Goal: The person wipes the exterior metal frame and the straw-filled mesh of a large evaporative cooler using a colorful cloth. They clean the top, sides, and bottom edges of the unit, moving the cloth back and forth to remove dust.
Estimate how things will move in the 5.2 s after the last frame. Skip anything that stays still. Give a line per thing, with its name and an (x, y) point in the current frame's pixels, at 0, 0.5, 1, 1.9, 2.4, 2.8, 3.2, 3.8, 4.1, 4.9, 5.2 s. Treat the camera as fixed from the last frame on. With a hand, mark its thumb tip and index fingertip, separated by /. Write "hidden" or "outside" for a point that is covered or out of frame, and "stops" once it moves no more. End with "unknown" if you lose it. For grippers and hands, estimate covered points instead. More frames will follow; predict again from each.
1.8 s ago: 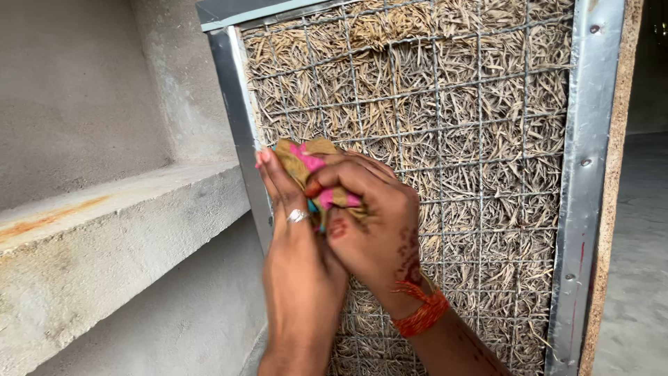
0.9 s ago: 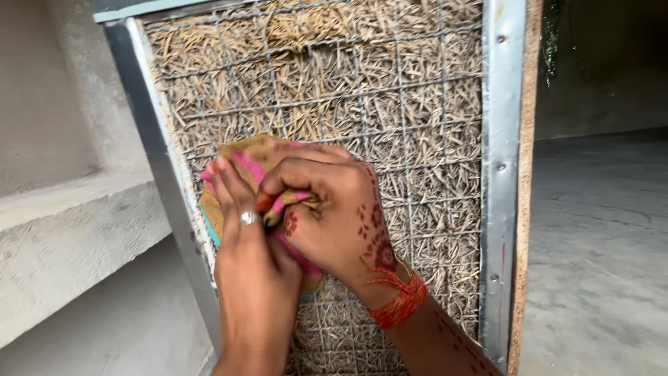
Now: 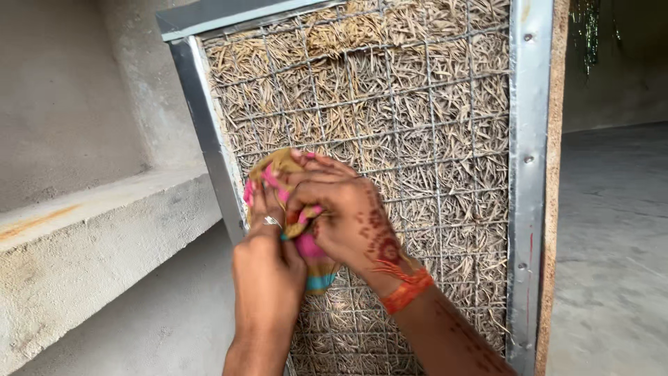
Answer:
mustard, pink and teal striped cloth: (290, 207) (280, 194) (251, 200) (262, 243) (256, 231) (277, 192) (277, 183) (334, 153) (354, 142) (401, 155) (409, 171)
left hand: (278, 235)/(284, 205) (271, 216)/(265, 165) (269, 248)/(242, 199) (272, 280)/(217, 244) (267, 268)/(245, 240) (285, 230)/(280, 197) (305, 237)/(297, 182) (352, 225)/(355, 173) (374, 206)/(369, 169) (390, 204)/(408, 163) (412, 220)/(427, 189)
right hand: (290, 204)/(285, 207) (299, 202)/(293, 200) (268, 222)/(270, 220) (253, 269)/(229, 241) (262, 254)/(248, 250) (275, 199)/(266, 185) (306, 179)/(292, 177) (364, 158)/(351, 149) (403, 168)/(390, 159) (427, 141)/(424, 134) (428, 152)/(434, 152)

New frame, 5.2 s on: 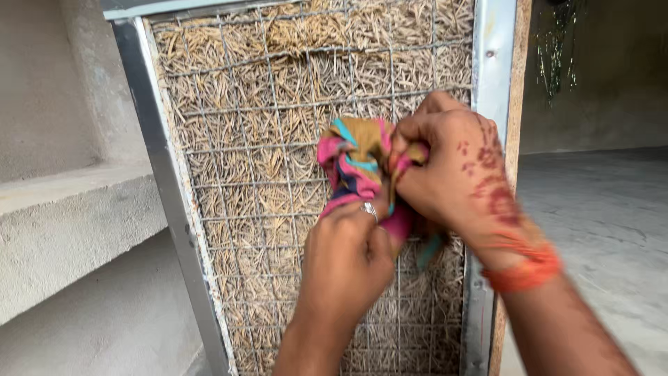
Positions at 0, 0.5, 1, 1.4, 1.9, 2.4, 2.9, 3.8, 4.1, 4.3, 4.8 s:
mustard, pink and teal striped cloth: (374, 172) (428, 161) (407, 142) (420, 127) (411, 110) (423, 123) (360, 127) (293, 116) (268, 95) (267, 153) (238, 156)
left hand: (375, 223)/(392, 191) (437, 226)/(444, 189) (415, 205)/(421, 151) (434, 210)/(450, 135) (415, 195)/(410, 120) (410, 217)/(423, 148) (402, 205)/(381, 159) (297, 183)/(297, 116) (302, 169)/(267, 103) (274, 198)/(269, 145) (244, 220)/(238, 171)
right hand: (394, 154)/(400, 154) (471, 128)/(471, 117) (477, 156)/(462, 104) (498, 138)/(494, 87) (471, 123)/(468, 60) (464, 136)/(475, 71) (432, 144)/(434, 76) (348, 167)/(340, 101) (330, 163)/(310, 117) (298, 182)/(283, 151) (253, 198)/(245, 145)

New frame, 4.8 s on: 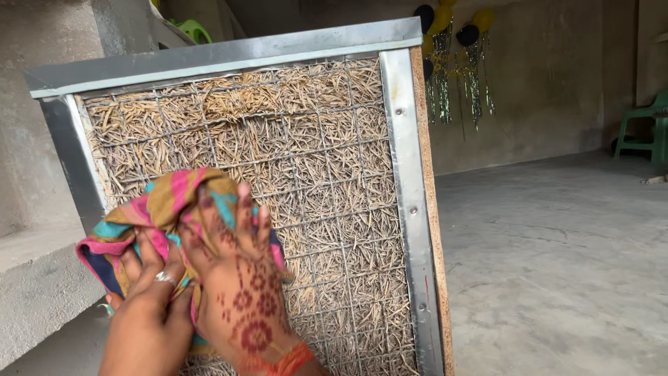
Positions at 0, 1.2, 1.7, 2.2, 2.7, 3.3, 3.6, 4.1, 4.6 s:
mustard, pink and teal striped cloth: (177, 230) (130, 241) (122, 243) (141, 271) (120, 283) (125, 317) (115, 277) (98, 283) (137, 299)
left hand: (193, 291)/(182, 241) (124, 314)/(104, 263) (131, 319)/(109, 270) (142, 333)/(106, 304) (135, 338)/(108, 317) (153, 360)/(144, 341) (112, 336)/(93, 289) (100, 338)/(79, 293) (129, 359)/(126, 328)
right hand: (195, 273)/(182, 222) (147, 303)/(129, 272) (163, 311)/(139, 275) (138, 333)/(103, 301) (109, 354)/(80, 337) (113, 365)/(90, 358) (107, 350)/(62, 323) (92, 355)/(46, 321) outside/(117, 353)

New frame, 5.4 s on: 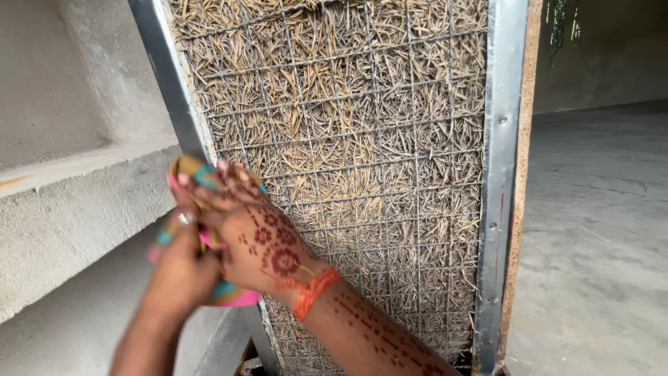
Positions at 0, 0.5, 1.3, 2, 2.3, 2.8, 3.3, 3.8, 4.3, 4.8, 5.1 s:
mustard, pink and teal striped cloth: (207, 219) (215, 227) (221, 217) (186, 201) (206, 224) (195, 245) (204, 222) (200, 255) (222, 240) (184, 191) (217, 217)
left hand: (220, 245)/(204, 203) (252, 273)/(258, 257) (244, 256)/(214, 220) (175, 243)/(164, 207) (239, 252)/(236, 245) (224, 275)/(212, 270) (232, 255)/(220, 252) (198, 268)/(181, 271) (224, 275)/(215, 269) (209, 229)/(197, 212) (234, 240)/(223, 226)
right hand: (209, 228)/(177, 181) (228, 265)/(206, 241) (243, 270)/(222, 257) (202, 240)/(175, 200) (236, 267)/(208, 233) (212, 270)/(201, 254) (221, 259)/(203, 246) (187, 256)/(187, 230) (224, 280)/(212, 258) (195, 239)/(174, 202) (221, 252)/(203, 235)

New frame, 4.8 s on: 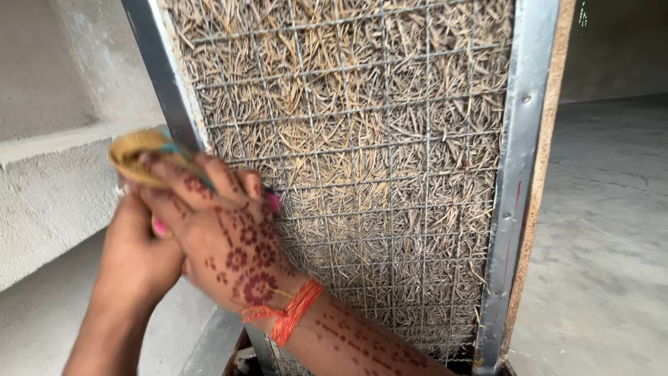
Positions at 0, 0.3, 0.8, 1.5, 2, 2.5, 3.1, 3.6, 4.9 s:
mustard, pink and teal striped cloth: (167, 178) (205, 206) (210, 259) (211, 210) (224, 272) (212, 210) (224, 184) (258, 180) (232, 264)
left hand: (196, 219)/(183, 201) (224, 232)/(213, 217) (221, 297)/(215, 292) (224, 239)/(213, 225) (223, 269)/(221, 265) (237, 251)/(217, 230) (255, 223)/(184, 158) (262, 202)/(233, 177) (235, 300)/(228, 283)
right hand: (178, 231)/(153, 189) (208, 245)/(189, 227) (211, 288)/(206, 266) (213, 257)/(193, 235) (224, 275)/(211, 264) (230, 258)/(205, 243) (258, 207)/(224, 163) (265, 198)/(262, 173) (216, 280)/(220, 258)

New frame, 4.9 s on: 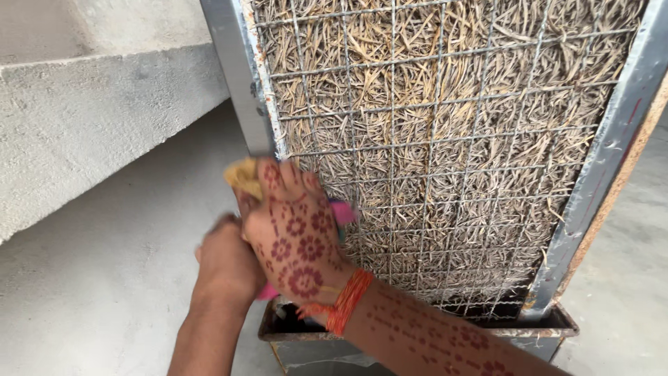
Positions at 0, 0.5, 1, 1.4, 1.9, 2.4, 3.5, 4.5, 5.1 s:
mustard, pink and teal striped cloth: (269, 209) (256, 227) (273, 240) (252, 202) (275, 257) (268, 243) (284, 289) (286, 296) (279, 261)
left hand: (270, 248)/(260, 231) (242, 246)/(232, 224) (263, 234)/(252, 221) (244, 174)/(230, 183) (268, 273)/(265, 268) (250, 237)/(251, 239) (270, 274)/(263, 274) (267, 284)/(261, 300) (263, 249)/(265, 248)
right hand: (257, 224)/(260, 200) (250, 223)/(249, 202) (264, 236)/(250, 206) (249, 200)/(238, 172) (268, 280)/(261, 250) (278, 237)/(273, 220) (281, 277)/(272, 263) (271, 292)/(271, 276) (278, 265)/(270, 241)

